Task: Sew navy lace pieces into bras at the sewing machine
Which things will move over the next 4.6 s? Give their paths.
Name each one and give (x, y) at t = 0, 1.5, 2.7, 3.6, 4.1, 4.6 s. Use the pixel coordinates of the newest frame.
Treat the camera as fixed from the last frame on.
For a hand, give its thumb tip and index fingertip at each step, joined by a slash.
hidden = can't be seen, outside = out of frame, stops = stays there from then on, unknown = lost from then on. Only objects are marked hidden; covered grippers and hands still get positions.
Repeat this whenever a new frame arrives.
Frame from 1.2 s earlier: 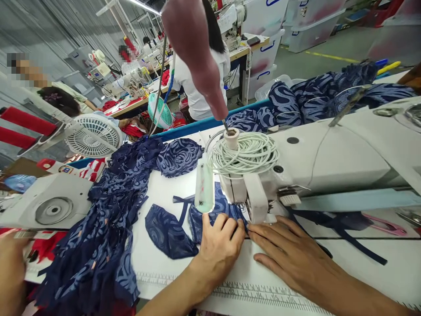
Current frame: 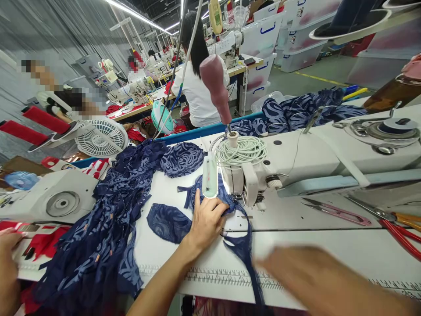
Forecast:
navy lace bra: (196, 209) (200, 217) (199, 213) (204, 214) (202, 215) (207, 211)
left hand: (222, 211)/(229, 209) (223, 214)/(237, 208) (226, 212)/(232, 213) (226, 218)/(237, 214) (227, 215)/(236, 209) (229, 214)/(231, 218)

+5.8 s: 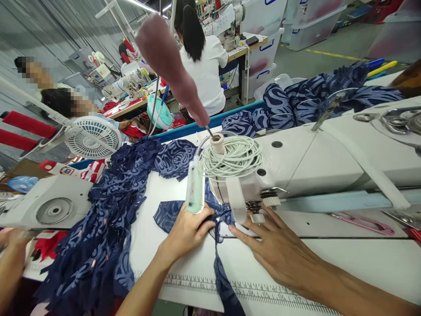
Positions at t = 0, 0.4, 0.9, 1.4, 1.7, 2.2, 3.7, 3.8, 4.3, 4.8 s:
navy lace bra: (210, 212) (196, 222) (197, 223) (198, 221) (195, 217) (195, 218) (187, 203) (188, 203) (187, 219) (186, 218)
left hand: (212, 219)/(215, 214) (228, 221)/(234, 217) (229, 227)/(238, 219) (228, 218)/(233, 211) (225, 217)/(231, 211) (225, 222)/(236, 213) (225, 213)/(229, 212) (227, 216)/(230, 217) (232, 211)/(226, 204) (223, 208)/(225, 215)
right hand: (251, 240)/(230, 227) (251, 250)/(234, 235) (251, 250)/(234, 236) (256, 234)/(241, 231) (251, 226)/(249, 227) (247, 232)/(236, 223) (244, 209)/(237, 211) stops

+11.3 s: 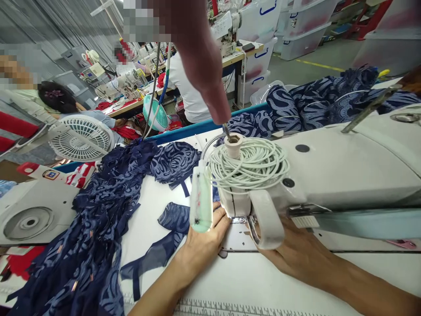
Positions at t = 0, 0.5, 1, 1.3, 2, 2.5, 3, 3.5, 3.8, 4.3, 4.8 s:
navy lace bra: (183, 218) (182, 219) (179, 220) (202, 232) (195, 270) outside outside outside outside outside outside
left hand: (220, 227)/(233, 222) (217, 225)/(232, 220) (222, 216)/(225, 219) (200, 245)/(202, 248) (202, 286)/(200, 284) (193, 307)/(198, 275) (189, 294)/(202, 294) (199, 302)/(192, 290) (201, 297)/(190, 273) (207, 292)/(198, 268) (202, 284)/(205, 290)
right hand: (265, 236)/(256, 237) (278, 222)/(261, 217) (265, 226)/(265, 235) (258, 256)/(240, 253) (222, 281)/(222, 267) (226, 296)/(222, 251) (221, 300)/(215, 289) (211, 305)/(206, 276) (207, 315)/(205, 287) (212, 315)/(210, 298) (243, 293)/(227, 281)

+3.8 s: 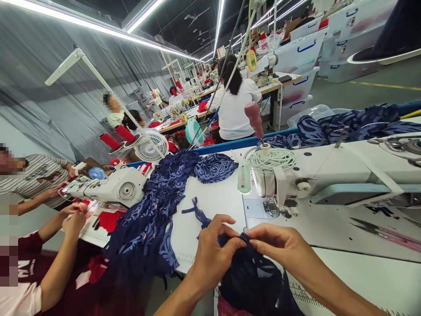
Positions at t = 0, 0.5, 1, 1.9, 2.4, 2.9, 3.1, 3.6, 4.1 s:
navy lace bra: (251, 272) (255, 273) (251, 266) (265, 279) (215, 239) (216, 217) (220, 214) (225, 202) (226, 195)
left hand: (242, 239)/(235, 224) (247, 238)/(240, 224) (244, 232)/(245, 234) (252, 237)/(251, 242) (205, 204)/(202, 207) (250, 233)/(254, 241) (255, 235)/(259, 239) (260, 221)/(266, 223) (261, 216)/(267, 219)
right hand: (248, 240)/(244, 238) (252, 238)/(249, 241) (272, 240)/(260, 232) (266, 243)/(265, 248) (216, 207)/(210, 209) (255, 221)/(253, 227) (265, 223)/(253, 224) (294, 219)/(276, 218) (297, 220)/(287, 228)

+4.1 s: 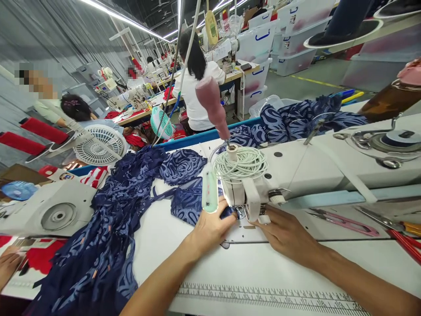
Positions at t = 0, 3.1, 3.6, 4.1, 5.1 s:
left hand: (230, 219)/(236, 220) (232, 222)/(237, 219) (230, 219)/(237, 218) (229, 220)/(238, 213) (222, 225)/(234, 216)
right hand: (263, 220)/(255, 229) (267, 215)/(267, 220) unknown

